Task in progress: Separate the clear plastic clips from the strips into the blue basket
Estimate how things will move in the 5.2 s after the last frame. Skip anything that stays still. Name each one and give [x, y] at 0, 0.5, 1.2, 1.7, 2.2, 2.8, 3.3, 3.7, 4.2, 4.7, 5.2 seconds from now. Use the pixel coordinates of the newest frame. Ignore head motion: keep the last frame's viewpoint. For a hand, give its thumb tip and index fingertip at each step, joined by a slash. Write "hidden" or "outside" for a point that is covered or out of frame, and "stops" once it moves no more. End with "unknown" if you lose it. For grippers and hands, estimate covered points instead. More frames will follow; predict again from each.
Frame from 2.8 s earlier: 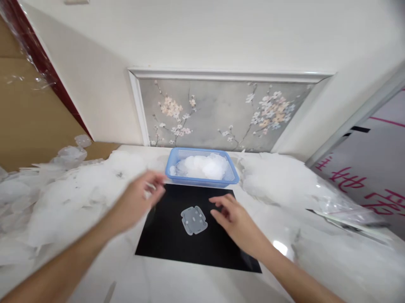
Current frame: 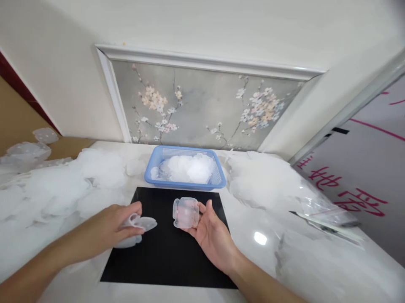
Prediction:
clear plastic clip: [186, 213] [195, 215] [188, 219] [186, 221] hidden hidden hidden hidden hidden hidden hidden
small stack of clear plastic clips: [134, 230] [152, 238] [157, 233] [155, 237] [164, 228] [162, 243] [155, 230] [159, 224] [161, 223] [163, 223] [165, 240]
clear plastic clip: hidden hidden hidden hidden hidden [179, 223] [188, 211] [190, 224] [189, 216] [190, 215] [209, 244]
left hand: [146, 226]/[139, 224] [167, 217]/[163, 217] [171, 220]/[165, 213] [166, 238]/[165, 214] [167, 223]/[173, 203] [168, 239]/[178, 210] [158, 225]/[163, 210] [167, 213]/[169, 199] [164, 219]/[165, 203] [165, 222]/[170, 198] [167, 238]/[175, 205]
right hand: [209, 198]/[187, 201] [197, 215]/[203, 219] [193, 209]/[185, 212] [193, 218]/[186, 208] [267, 182]/[256, 172] [188, 216]/[187, 214] [195, 208]/[192, 214] [195, 214]/[196, 214] [198, 211]/[200, 203] [199, 212]/[202, 203] [189, 212]/[188, 219]

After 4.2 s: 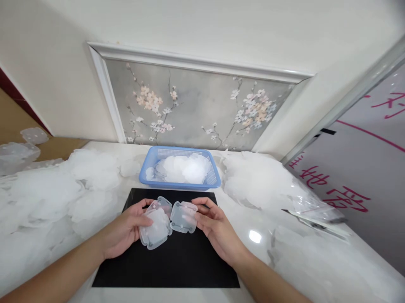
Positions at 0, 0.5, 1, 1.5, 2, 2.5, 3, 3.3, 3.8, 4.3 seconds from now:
small stack of clear plastic clips: [156, 225] [157, 225] [159, 242] [157, 230] [159, 223] [167, 227] [157, 214] [158, 215] [158, 214] [161, 209]
clear plastic clip: [184, 217] [185, 217] [204, 246] [203, 245] [206, 238] [200, 254] [209, 240] stops
clear plastic clip: hidden hidden [177, 222] [181, 221] [191, 228] hidden hidden hidden hidden hidden
clear plastic clip: hidden hidden hidden hidden hidden [172, 232] [182, 217] [184, 216] [187, 216] [189, 217]
left hand: [158, 221]/[160, 204] [160, 224]/[165, 200] [162, 240]/[170, 207] [157, 219]/[163, 199] [148, 230]/[159, 193] [166, 226]/[167, 198] [147, 226]/[159, 195] [140, 234]/[160, 194] [161, 222]/[164, 195] [156, 215]/[161, 195]
right hand: [193, 212]/[195, 204] [194, 213]/[197, 204] [184, 213]/[183, 221] [187, 216]/[195, 223] [193, 206]/[197, 216] [178, 224]/[183, 226] [191, 212]/[191, 212] [191, 212]/[190, 210] [192, 212]/[193, 213] [196, 213]/[192, 214]

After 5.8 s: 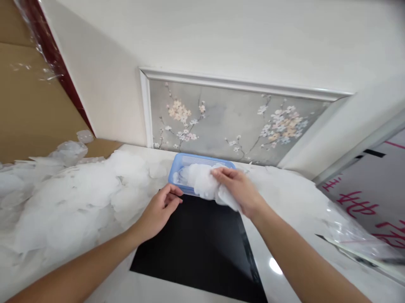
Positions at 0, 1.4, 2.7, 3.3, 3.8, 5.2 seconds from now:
bunch of clear plastic clips: hidden [175, 223] [184, 236] [183, 228] [183, 228] [191, 227]
clear plastic clip: hidden hidden [217, 217] [222, 213] [226, 215] [232, 238]
clear plastic clip: hidden hidden hidden [196, 207] [195, 208] [218, 218]
left hand: [178, 197]/[182, 197] [157, 212]/[161, 206] [196, 238]/[193, 237] [191, 199]/[189, 201] [195, 199]/[191, 197] [194, 218]/[201, 203]
right hand: [208, 170]/[207, 180] [179, 248]/[176, 207] [237, 209]/[227, 210] [227, 223]/[226, 207] [237, 209]/[229, 207] [221, 214]/[214, 212]

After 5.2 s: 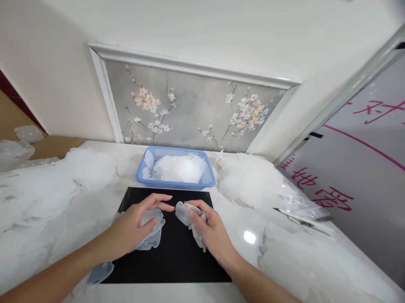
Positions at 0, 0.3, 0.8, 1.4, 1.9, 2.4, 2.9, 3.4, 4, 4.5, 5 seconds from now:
bunch of clear plastic clips: [148, 231] [142, 232] [143, 238] [143, 238] [143, 238] [146, 236] [140, 239] stops
clear plastic clip: [199, 231] [208, 236] [211, 238] [212, 240] [210, 235] [206, 236] [207, 232] [199, 237] [202, 236] [202, 234] [208, 242]
clear plastic clip: hidden hidden [153, 213] [160, 213] [164, 215] [182, 224] [194, 228] hidden hidden hidden hidden
clear plastic clip: hidden hidden hidden hidden hidden hidden [162, 215] [164, 215] [176, 218] [177, 216] [187, 206]
left hand: [160, 218]/[169, 200] [155, 220]/[160, 201] [157, 201]/[154, 207] [159, 211]/[161, 195] [151, 228]/[166, 196] [158, 225]/[168, 202] [161, 207]/[159, 212] [162, 196]/[159, 208] [165, 221]/[170, 203] [161, 226]/[171, 197] [160, 253]/[173, 218]
right hand: [188, 209]/[183, 207] [194, 209]/[184, 200] [197, 217]/[184, 203] [197, 221]/[187, 205] [191, 218]/[197, 223] [188, 213]/[185, 216] [195, 204]/[194, 210] [187, 221]/[182, 212] [192, 217]/[183, 212] [190, 215]/[185, 212] [196, 204]/[199, 213]

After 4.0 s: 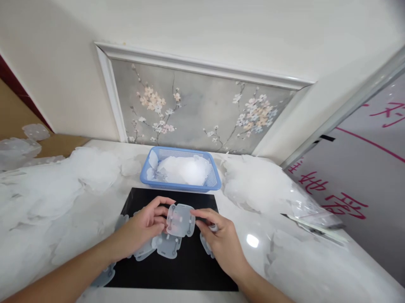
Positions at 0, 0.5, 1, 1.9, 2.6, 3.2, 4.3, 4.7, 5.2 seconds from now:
bunch of clear plastic clips: [147, 247] [147, 247] [147, 247] [147, 247] [145, 239] [151, 232] [168, 244] [170, 246] [167, 243]
clear plastic clip: [208, 241] [208, 239] [215, 248] [212, 240] [211, 247] [186, 180] hidden hidden hidden
clear plastic clip: [180, 221] [182, 219] [192, 209] hidden hidden hidden hidden hidden hidden
clear plastic clip: [168, 244] [168, 244] [168, 239] [169, 221] [187, 215] [168, 169] hidden hidden hidden
left hand: [169, 224]/[174, 205] [166, 229]/[176, 199] [164, 257]/[178, 221] [163, 199]/[167, 207] [145, 237]/[163, 217] [166, 218]/[161, 211] [172, 226]/[179, 216] [173, 223]/[173, 224] [166, 218]/[173, 214]
right hand: [197, 220]/[188, 215] [195, 218]/[190, 215] [202, 208]/[204, 216] [200, 215]/[218, 228] [196, 210]/[192, 211] [171, 164]/[174, 166] [181, 237]/[181, 225] [181, 232]/[177, 228] [186, 227]/[193, 235]

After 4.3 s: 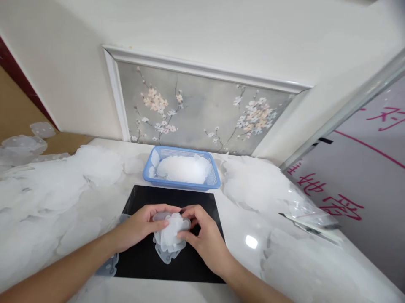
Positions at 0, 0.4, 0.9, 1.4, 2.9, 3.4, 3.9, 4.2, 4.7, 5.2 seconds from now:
bunch of clear plastic clips: [170, 237] [171, 239] [169, 236] [164, 216] [164, 216] [168, 235] [168, 244] stops
clear plastic clip: hidden hidden hidden hidden hidden [171, 228] [171, 220] [177, 217] [182, 213] [181, 216]
left hand: [174, 220]/[180, 212] [174, 218]/[174, 219] [167, 213]/[174, 210] [185, 229]/[183, 242] [184, 239]/[185, 239] [163, 216]/[167, 210] [171, 215]/[173, 210] [165, 197]/[175, 198] [161, 192]/[177, 194] [163, 195]/[178, 196]
right hand: [181, 231]/[181, 220] [181, 227]/[178, 223] [186, 222]/[193, 229] [191, 218]/[198, 227] [192, 213]/[199, 221] [308, 252]/[303, 250] [190, 229]/[184, 207] [191, 221]/[186, 215] [192, 218]/[193, 215] [191, 225]/[188, 218]

